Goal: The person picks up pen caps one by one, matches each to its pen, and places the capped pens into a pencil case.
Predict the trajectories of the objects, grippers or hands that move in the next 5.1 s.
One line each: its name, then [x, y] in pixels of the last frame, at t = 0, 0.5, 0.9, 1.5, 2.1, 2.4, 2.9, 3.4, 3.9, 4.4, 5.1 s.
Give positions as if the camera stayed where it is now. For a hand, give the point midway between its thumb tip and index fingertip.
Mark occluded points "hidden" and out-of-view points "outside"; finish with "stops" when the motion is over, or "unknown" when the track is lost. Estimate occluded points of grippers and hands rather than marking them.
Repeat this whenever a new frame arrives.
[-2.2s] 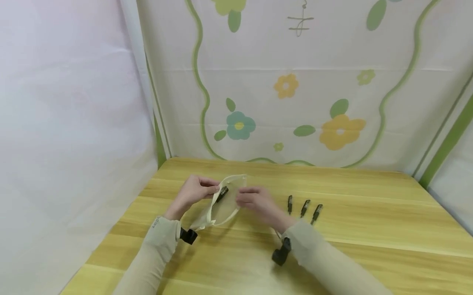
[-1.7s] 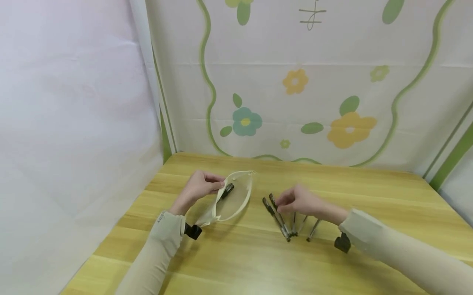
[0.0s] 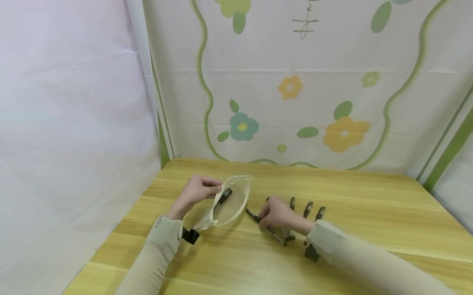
black capped gel pen: [266, 227] [267, 227] [267, 210] [252, 207] [247, 211] [243, 213] [238, 209] hidden hidden hidden hidden
black capped gel pen: [282, 229] [282, 229] [282, 229] [282, 229] [282, 229] [282, 229] [282, 229] [282, 229] [282, 229] [282, 229] [275, 220]
left hand: [221, 189] [222, 190] [223, 191] [227, 194] stops
right hand: [259, 224] [261, 222] [265, 204] [254, 201] [248, 205] [244, 207] [239, 204] [249, 200] [277, 209] [286, 209] [275, 214]

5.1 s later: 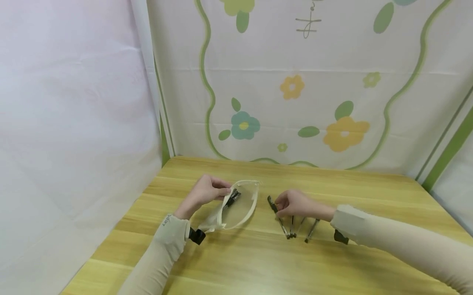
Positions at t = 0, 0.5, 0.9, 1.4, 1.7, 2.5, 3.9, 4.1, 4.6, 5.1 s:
black capped gel pen: [279, 217] [279, 217] [280, 218] [282, 218] [284, 218] [297, 216] [270, 210] [266, 210] [260, 206] [251, 203]
right hand: [276, 212] [270, 214] [269, 214] [269, 215] [270, 215] [276, 210] [250, 205] [248, 205] [244, 204] [244, 204]

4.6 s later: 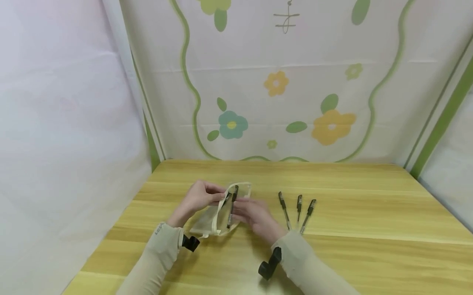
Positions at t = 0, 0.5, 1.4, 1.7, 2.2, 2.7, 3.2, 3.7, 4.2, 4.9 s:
black capped gel pen: [285, 211] [285, 211] [285, 211] [285, 211] [283, 214] [281, 216] [281, 217] [280, 217] [280, 217] [273, 213]
right hand: [233, 204] [232, 204] [269, 201] [283, 197] [281, 201] [278, 207] [276, 211] [275, 212] [274, 215] [269, 206]

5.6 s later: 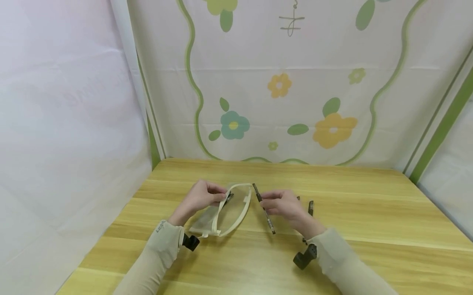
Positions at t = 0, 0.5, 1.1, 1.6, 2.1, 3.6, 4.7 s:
black capped gel pen: [264, 209] [249, 212] [242, 210] [231, 206] hidden hidden hidden
black capped gel pen: [299, 200] [299, 200] [299, 200] [299, 200] [299, 200] [293, 217] [280, 224]
right hand: [260, 202] [247, 206] [243, 205] [240, 208] [256, 207] [300, 203] [282, 219]

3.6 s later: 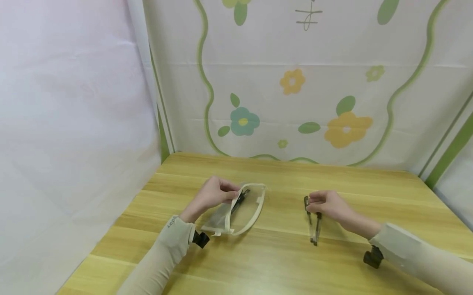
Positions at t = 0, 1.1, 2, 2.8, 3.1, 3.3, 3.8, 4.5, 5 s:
black capped gel pen: [309, 219] [297, 225] [294, 225] [295, 221] [297, 221] [298, 220] [285, 221] [249, 212] [244, 207]
right hand: [310, 204] [291, 219] [288, 222] [288, 219] [288, 218] [289, 216] [276, 213] [248, 205] [244, 203]

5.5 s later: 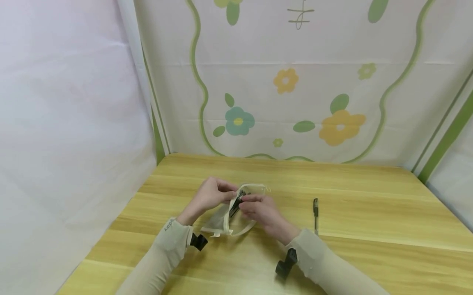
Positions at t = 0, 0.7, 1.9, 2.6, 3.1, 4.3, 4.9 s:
black capped gel pen: [316, 219] [316, 219] [320, 221] [314, 223] [317, 222] [304, 218] [285, 220]
right hand: [241, 204] [292, 208] [319, 214] [312, 220] [312, 221] [297, 213] [280, 215]

